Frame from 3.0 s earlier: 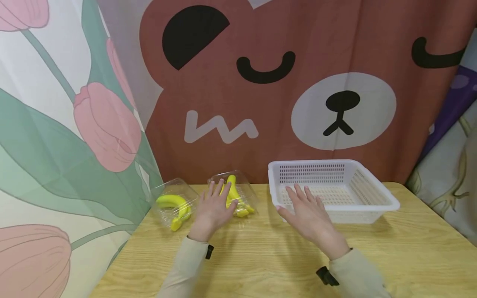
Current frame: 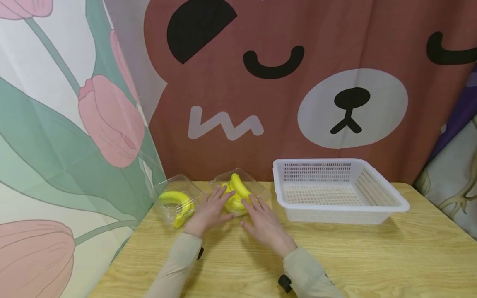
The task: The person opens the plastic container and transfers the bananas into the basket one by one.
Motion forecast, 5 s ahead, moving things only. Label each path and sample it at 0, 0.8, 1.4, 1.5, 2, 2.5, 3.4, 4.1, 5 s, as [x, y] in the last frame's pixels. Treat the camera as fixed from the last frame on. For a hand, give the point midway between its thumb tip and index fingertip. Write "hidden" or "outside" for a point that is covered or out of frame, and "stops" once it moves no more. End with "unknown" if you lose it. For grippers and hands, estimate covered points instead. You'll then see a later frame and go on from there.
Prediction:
left hand: [237, 204] [243, 206] [243, 207] [243, 207] [243, 207] [244, 209] [228, 199] [225, 201] [226, 203]
right hand: [243, 211] [248, 207] [247, 208] [245, 208] [249, 207] [251, 206] [257, 200] [260, 202] [254, 202]

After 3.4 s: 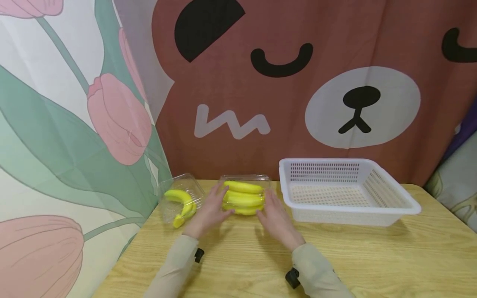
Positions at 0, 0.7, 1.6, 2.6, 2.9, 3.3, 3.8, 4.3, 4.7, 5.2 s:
left hand: [234, 198] [231, 200] [232, 203] [227, 201] [226, 198] [217, 195] [227, 202] [228, 203] unknown
right hand: [263, 200] [265, 201] [260, 201] [263, 203] [263, 198] [269, 184] [271, 184] [277, 175] [272, 176] [257, 186]

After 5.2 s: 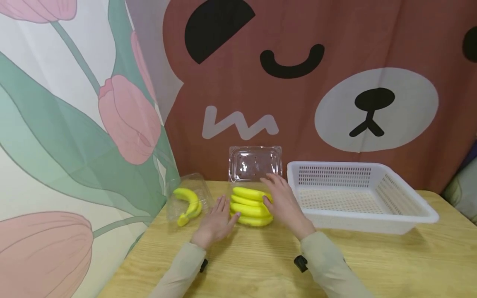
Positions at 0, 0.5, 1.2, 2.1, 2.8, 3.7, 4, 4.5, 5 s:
bunch of three yellow bananas: [251, 198] [250, 198] [251, 198] [249, 193] [248, 187] [263, 173] [271, 169] [292, 167] [314, 169]
right hand: [264, 188] [255, 197] [255, 197] [257, 191] [259, 189] [277, 178] [286, 175] [307, 173] [329, 176]

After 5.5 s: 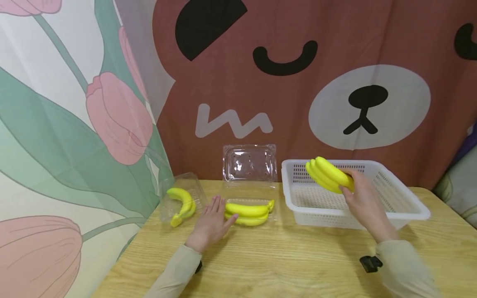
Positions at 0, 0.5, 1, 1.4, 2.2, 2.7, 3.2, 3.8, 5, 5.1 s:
bunch of three yellow bananas: [328, 175] [347, 187] [349, 192] [349, 200] stops
right hand: [344, 180] [362, 188] [363, 190] [361, 190] [340, 188] [320, 187] [294, 182] [267, 184] [247, 208] [247, 209]

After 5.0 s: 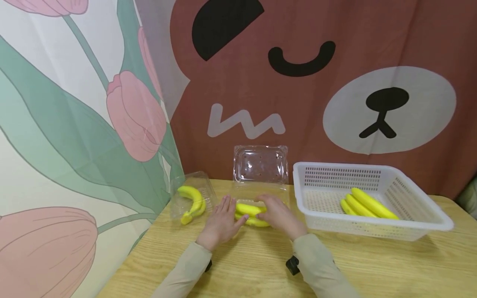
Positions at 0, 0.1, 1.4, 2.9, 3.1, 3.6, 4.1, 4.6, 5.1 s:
bunch of two yellow bananas: [257, 214] [257, 213] [255, 199] [283, 177] [288, 177] [305, 177] [319, 180] [329, 186] [328, 195]
right hand: [257, 209] [257, 210] [258, 199] [287, 179] [293, 179] [310, 180] [322, 183] [332, 188] [330, 195]

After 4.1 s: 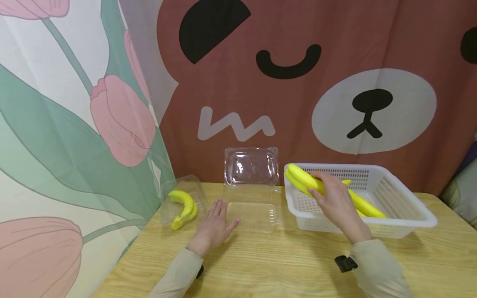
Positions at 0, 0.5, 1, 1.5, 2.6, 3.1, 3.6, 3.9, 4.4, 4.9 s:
bunch of two yellow bananas: [308, 181] [318, 187] [317, 196] [316, 199] [314, 204] stops
right hand: [312, 183] [322, 189] [320, 196] [318, 197] [319, 193] [315, 189] [309, 187] [298, 187] [270, 190] [244, 194]

